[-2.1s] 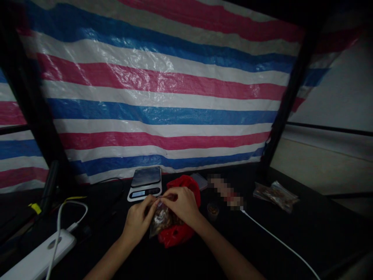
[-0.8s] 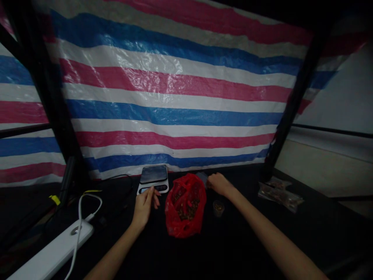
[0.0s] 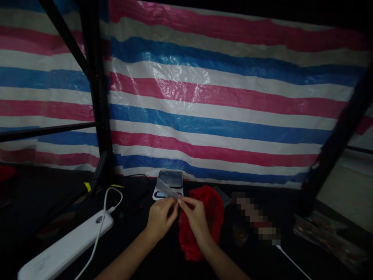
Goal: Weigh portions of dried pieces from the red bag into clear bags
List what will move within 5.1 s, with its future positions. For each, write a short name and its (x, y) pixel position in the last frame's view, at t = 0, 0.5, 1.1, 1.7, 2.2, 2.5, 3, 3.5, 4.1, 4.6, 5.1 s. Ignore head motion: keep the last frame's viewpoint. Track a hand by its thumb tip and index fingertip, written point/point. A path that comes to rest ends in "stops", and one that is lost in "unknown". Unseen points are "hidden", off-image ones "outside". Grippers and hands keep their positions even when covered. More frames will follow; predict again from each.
small clear zip bag: (167, 191) (175, 189) (173, 198) (182, 195) (183, 209) (181, 209) (179, 206) (181, 206) (178, 203) (182, 214) (177, 212)
small clear plastic cup: (240, 233) (240, 233) (240, 233) (240, 233) (240, 233) (240, 233) (240, 233) (240, 233) (243, 236) (214, 206) (189, 206)
left hand: (175, 205)/(176, 208) (178, 207)/(177, 207) (181, 214)/(181, 216) (179, 212)/(178, 216) (187, 221)/(190, 200) (188, 220)/(185, 195) (187, 217)/(186, 196) (186, 215)/(184, 198) (184, 210)/(182, 196) (193, 225)/(192, 209) (188, 220)/(190, 210)
right hand: (181, 198)/(179, 194) (182, 204)/(179, 200) (185, 210)/(181, 210) (184, 210)/(184, 212) (186, 207)/(184, 204) (185, 209)/(182, 205) (185, 206)/(183, 204) (189, 202)/(184, 199) (240, 245)/(241, 223) (210, 212)/(207, 198) (190, 207)/(185, 203)

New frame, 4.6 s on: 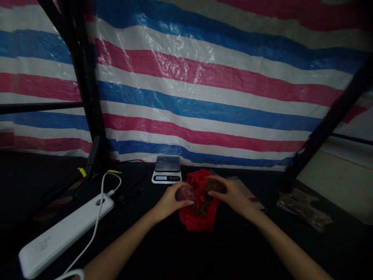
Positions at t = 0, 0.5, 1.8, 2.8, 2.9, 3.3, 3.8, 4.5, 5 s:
small clear zip bag: (184, 194) (179, 192) (169, 163) (169, 163) (169, 163) (170, 162) (175, 158) (175, 166) (169, 163)
small clear plastic cup: (214, 186) (190, 186) (207, 192) (215, 203) (216, 198) (222, 196) (220, 181) (185, 158) (211, 201)
left hand: (194, 203)/(193, 189) (189, 199)/(190, 191) (198, 215)/(182, 223) (192, 221)/(189, 225) (178, 226)/(178, 219) (174, 168)/(171, 154) (180, 161)/(182, 151) (186, 168)/(186, 164) (170, 168)/(172, 162)
right hand: (210, 192)/(207, 179) (191, 188)/(186, 184) (206, 192)/(204, 194) (213, 210)/(209, 198) (214, 207)/(210, 194) (219, 203)/(214, 190) (216, 186)/(213, 175) (189, 158)/(183, 155) (221, 199)/(206, 195)

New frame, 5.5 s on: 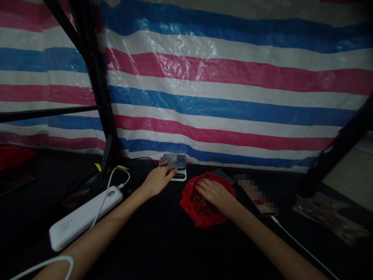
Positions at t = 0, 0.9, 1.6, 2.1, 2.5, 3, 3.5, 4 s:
small clear zip bag: (169, 161) (169, 161) (169, 161) (169, 161) (172, 158) (174, 155) (183, 159) (182, 161)
small clear plastic cup: (201, 192) (205, 207) (202, 203) (215, 183) (215, 183) (215, 178) (198, 148) (192, 149)
red plastic bag of dried pieces: (207, 200) (205, 201) (201, 193) (209, 201) (205, 196) stops
left hand: (178, 172)/(174, 178) (183, 185)/(184, 184) (182, 185)/(178, 182) (191, 187)/(189, 181) (180, 160)/(177, 150) (179, 153)/(181, 151) (186, 159)/(193, 152) (185, 161)/(191, 156)
right hand: (204, 191)/(195, 188) (203, 210)/(200, 201) (198, 208)/(195, 194) (210, 189)/(212, 177) (212, 188)/(214, 178) (214, 183)/(215, 173) (200, 151)/(193, 143) (196, 148)/(187, 147)

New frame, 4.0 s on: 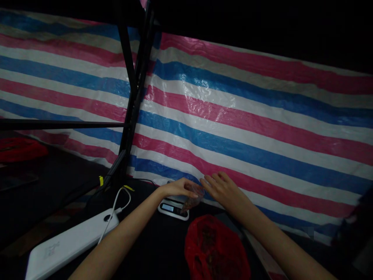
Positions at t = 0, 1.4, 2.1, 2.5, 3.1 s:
small clear zip bag: (194, 197) (176, 191) (176, 191) (176, 191) (180, 190)
small clear plastic cup: (206, 187) (217, 253) (215, 249) (220, 243) (215, 216)
red plastic bag of dried pieces: (216, 251) (212, 261) (211, 253) (208, 252) (208, 252)
left hand: (197, 199)/(203, 193) (206, 222)/(207, 230) (205, 216)/(208, 221) (199, 212)/(200, 202) (187, 196)/(186, 188)
right hand: (211, 187)/(201, 182) (217, 255)/(218, 245) (212, 249)/(211, 234) (217, 247)/(213, 231) (211, 220)/(209, 206)

